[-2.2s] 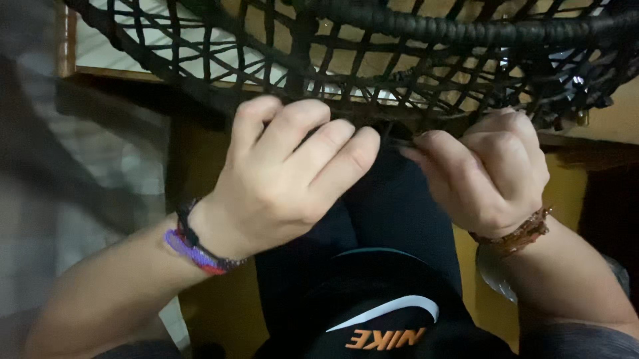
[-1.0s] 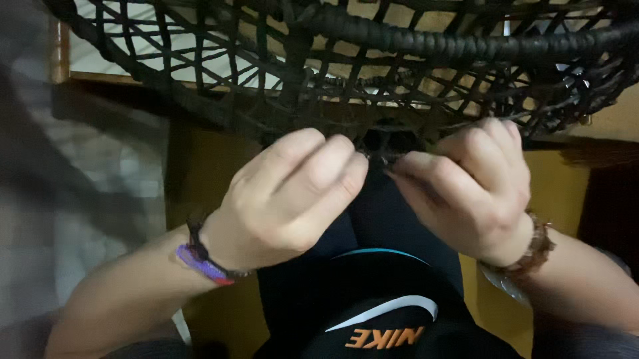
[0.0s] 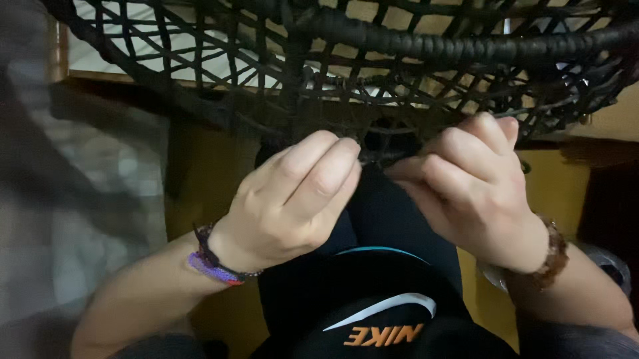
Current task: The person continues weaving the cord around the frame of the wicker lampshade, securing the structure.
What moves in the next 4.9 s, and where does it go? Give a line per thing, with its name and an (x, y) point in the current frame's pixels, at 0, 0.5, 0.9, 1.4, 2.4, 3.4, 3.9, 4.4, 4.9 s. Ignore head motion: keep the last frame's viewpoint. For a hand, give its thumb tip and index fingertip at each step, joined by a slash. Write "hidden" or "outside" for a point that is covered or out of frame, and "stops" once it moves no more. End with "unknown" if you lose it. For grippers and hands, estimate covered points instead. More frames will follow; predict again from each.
thin dark weaving cord: (372, 162) (377, 161) (366, 173) (412, 151) (392, 158) (375, 158) (374, 140) (385, 153) (408, 150)
left hand: (356, 158)/(357, 155) (359, 170)/(356, 161) (343, 187)/(342, 194) (329, 146)/(322, 151) (295, 148)/(264, 164) (339, 138)/(343, 146) (319, 142)/(350, 158) (330, 152)/(356, 159) (344, 144)/(358, 157)
right hand: (391, 170)/(396, 170) (394, 160)/(398, 156) (385, 152)/(386, 151) (486, 165)/(529, 142) (496, 176)/(556, 186) (396, 145)/(399, 147) (405, 186)/(408, 152) (405, 155)/(421, 133) (445, 170)/(491, 137)

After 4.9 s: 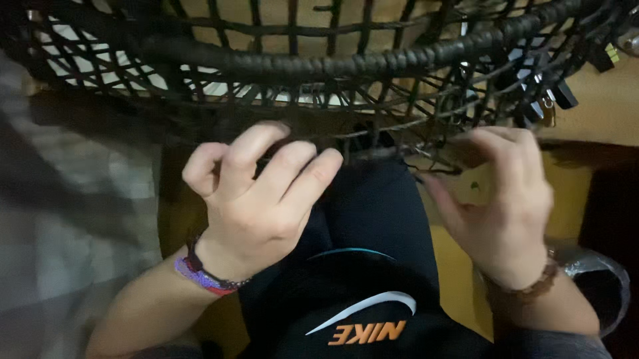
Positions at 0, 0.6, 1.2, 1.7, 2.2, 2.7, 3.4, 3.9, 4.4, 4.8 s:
dark wicker lampshade: (310, 65) (310, 65) (330, 79) (381, 38) (345, 80) (337, 64) (344, 76) (311, 63) (274, 75) (228, 92)
thin dark weaving cord: (379, 152) (396, 162) (402, 161) (499, 124) (415, 153) (405, 146) (400, 159) (385, 147) (383, 146) (284, 192)
left hand: (313, 148)/(331, 159) (371, 188)/(378, 171) (368, 193)/(377, 176) (230, 184)/(217, 159) (334, 169)/(328, 158) (333, 163)/(337, 161) (360, 164)/(320, 198) (306, 181)/(322, 157) (300, 181)/(300, 173) (174, 174)/(180, 177)
right hand: (428, 168)/(471, 133) (403, 169)/(462, 178) (466, 171)/(516, 190) (548, 133)/(572, 167) (493, 148)/(541, 170) (457, 142)/(513, 165) (460, 155)/(521, 178) (451, 140)/(492, 159) (467, 134)/(477, 139) (374, 201)/(372, 194)

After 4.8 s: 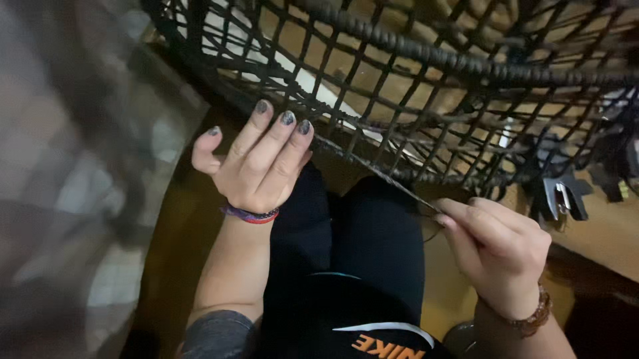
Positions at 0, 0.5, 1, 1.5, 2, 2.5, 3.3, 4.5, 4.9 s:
dark wicker lampshade: (409, 75) (385, 78) (423, 48) stops
thin dark weaving cord: (379, 175) (374, 176) (493, 283) (444, 302) (473, 302) (476, 305) (410, 262) (404, 249) (373, 245)
left hand: (302, 124)/(310, 128) (292, 135)/(305, 141) (451, 312)/(489, 302) (432, 320)/(420, 298) (385, 282)/(368, 280) (383, 280)/(393, 251) (396, 309)/(398, 277) (364, 285)/(388, 253) (355, 285)/(366, 245)
right hand: (444, 212)/(441, 207) (446, 200)/(441, 202) (496, 283)/(491, 283) (459, 321)/(467, 308) (506, 328)/(510, 319) (494, 320)/(501, 313) (432, 312)/(435, 298) (407, 290)/(411, 276) (391, 278)/(394, 266)

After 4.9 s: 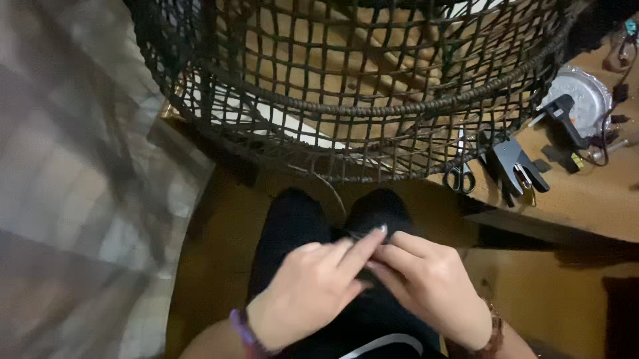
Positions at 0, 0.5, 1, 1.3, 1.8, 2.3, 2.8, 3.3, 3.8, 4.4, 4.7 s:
thin dark weaving cord: (361, 237) (364, 232) (365, 228) (362, 237) (371, 201) (363, 196) (368, 236) (350, 248) (333, 184) (331, 176) (382, 204)
left hand: (354, 276)/(355, 237) (297, 237)/(296, 238) (295, 248)/(298, 229) (305, 242)/(302, 233) (345, 202)/(349, 177) (347, 199)/(344, 165) (346, 249)/(347, 219) (334, 255)/(343, 246) (298, 203)/(295, 213) (312, 176)/(304, 186) (356, 197)/(358, 171)
right hand: (381, 261)/(382, 251) (422, 253)/(420, 247) (427, 241)/(432, 237) (421, 242)/(422, 237) (406, 196)/(393, 192) (382, 195)/(370, 173) (386, 227)/(381, 209) (363, 247)/(369, 240) (386, 199)/(379, 195) (349, 181)/(351, 175) (409, 223)/(405, 217)

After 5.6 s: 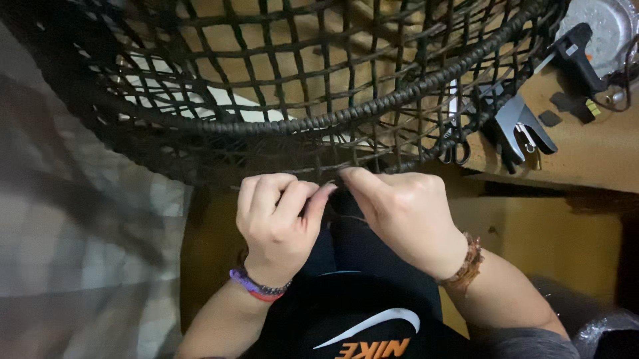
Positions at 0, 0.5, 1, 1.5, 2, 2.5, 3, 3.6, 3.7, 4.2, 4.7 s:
dark wicker lampshade: (290, 80) (290, 80) (290, 80) (290, 80) (290, 80) (322, 58) (311, 61) (299, 62) (298, 61) (288, 63) (287, 68)
thin dark weaving cord: (334, 182) (390, 207) (365, 181) (364, 178) (432, 173) (414, 162) (444, 150) (417, 154) (419, 155) (465, 146) (480, 141)
left hand: (329, 184)/(314, 192) (327, 193)/(305, 188) (359, 206)/(353, 212) (376, 194)/(348, 187) (335, 189)/(331, 193) (411, 171)/(403, 184) (402, 172)/(385, 171) (284, 203)/(270, 190) (291, 205)/(275, 188) (278, 221)/(276, 194) (293, 204)/(274, 196)
right hand: (351, 181)/(346, 178) (451, 229)/(438, 227) (400, 183)/(392, 163) (386, 171)/(387, 166) (510, 180)/(513, 180) (434, 167)/(425, 145) (473, 155)/(464, 146) (464, 166)/(469, 184) (462, 163)/(472, 182) (550, 146)/(549, 148) (558, 130)/(555, 139)

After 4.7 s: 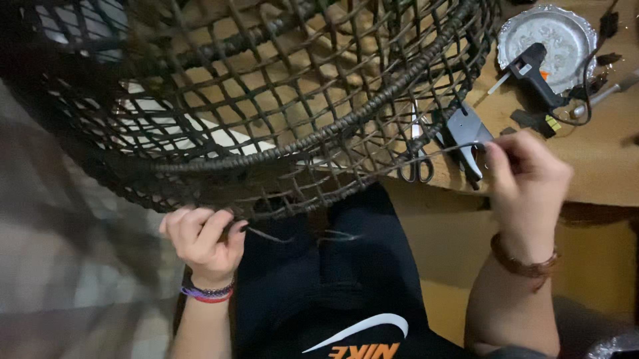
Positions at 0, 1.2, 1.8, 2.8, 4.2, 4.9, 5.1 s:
thin dark weaving cord: (419, 158) (350, 181) (385, 174) (345, 174) (354, 176) (344, 180) (358, 174)
left hand: (243, 224)/(232, 216) (243, 228)/(228, 233) (229, 225)/(228, 233) (236, 222)/(227, 228) (265, 248)/(248, 242) (304, 202)/(316, 203) (319, 199)/(320, 203)
right hand: (486, 144)/(485, 154) (384, 176)/(400, 178) (436, 147)/(478, 137) (374, 185)/(396, 187) (387, 185)/(395, 188) (365, 177)/(388, 191) (405, 163)/(416, 175)

